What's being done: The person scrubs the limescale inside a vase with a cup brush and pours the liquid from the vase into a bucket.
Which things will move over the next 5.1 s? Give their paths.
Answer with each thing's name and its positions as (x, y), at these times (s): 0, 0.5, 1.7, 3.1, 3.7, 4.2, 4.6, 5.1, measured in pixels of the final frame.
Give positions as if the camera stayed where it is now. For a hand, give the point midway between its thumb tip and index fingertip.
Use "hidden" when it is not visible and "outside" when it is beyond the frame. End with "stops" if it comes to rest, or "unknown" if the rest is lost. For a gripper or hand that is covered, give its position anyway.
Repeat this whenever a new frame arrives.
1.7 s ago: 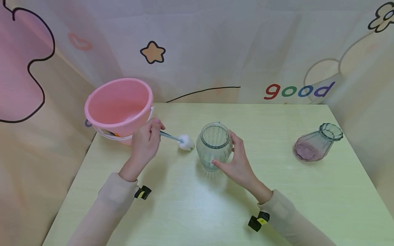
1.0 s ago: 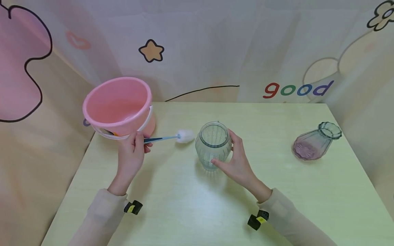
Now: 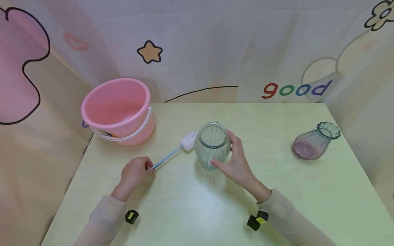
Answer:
white sponge cup brush with blue handle: (170, 156) (171, 160) (161, 164) stops
tall clear ribbed glass vase: (212, 147) (212, 147) (212, 147) (211, 146) (198, 138) (175, 130) (160, 126) (140, 116)
left hand: (157, 167) (160, 172) (193, 149) (207, 149) (195, 142) (175, 135) (162, 131) (146, 122)
right hand: (218, 145) (219, 144) (221, 148) (219, 148) (207, 139) (187, 133) (174, 127) (157, 118)

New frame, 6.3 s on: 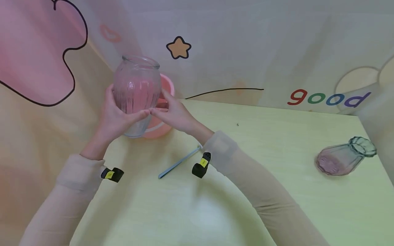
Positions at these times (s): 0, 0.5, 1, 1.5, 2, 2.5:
tall clear ribbed glass vase: (137, 94) (133, 95) (128, 94) (124, 94) (123, 95) hidden
left hand: (139, 98) (133, 98) (130, 94) (127, 94) (127, 95) unknown
right hand: (154, 100) (148, 105) (144, 105) stops

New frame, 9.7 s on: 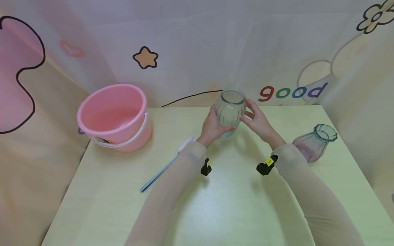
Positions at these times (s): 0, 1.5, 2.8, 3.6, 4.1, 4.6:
left hand: (225, 115) (223, 112) (274, 138) (294, 140) (300, 142) (301, 142)
right hand: (239, 108) (242, 106) (325, 126) (327, 140) (317, 143) (313, 144)

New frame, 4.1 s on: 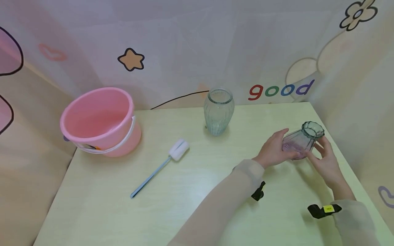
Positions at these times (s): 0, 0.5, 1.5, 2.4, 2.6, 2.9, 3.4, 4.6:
small purple and green glass vase: (302, 142) (303, 142) (296, 140) (258, 137) (247, 139) (231, 144) (209, 152) (202, 166)
left hand: (289, 139) (290, 140) (282, 138) (248, 136) (238, 139) (223, 144) (203, 152) (196, 166)
right hand: (306, 140) (302, 141) (295, 139) (260, 137) (250, 139) (235, 144) (214, 152) (208, 164)

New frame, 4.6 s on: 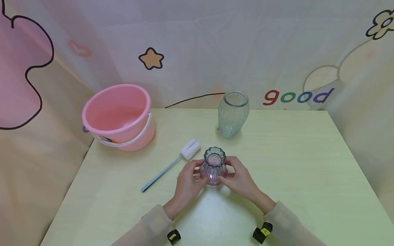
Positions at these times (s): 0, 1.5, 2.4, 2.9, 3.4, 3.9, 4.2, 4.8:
white sponge cup brush with blue handle: (171, 165) (171, 165) (171, 166) (171, 165) (170, 163) (170, 159) (170, 156) (172, 148)
left hand: (207, 167) (193, 165) (163, 173) (160, 177) (160, 175) (159, 168) (158, 165) (162, 150)

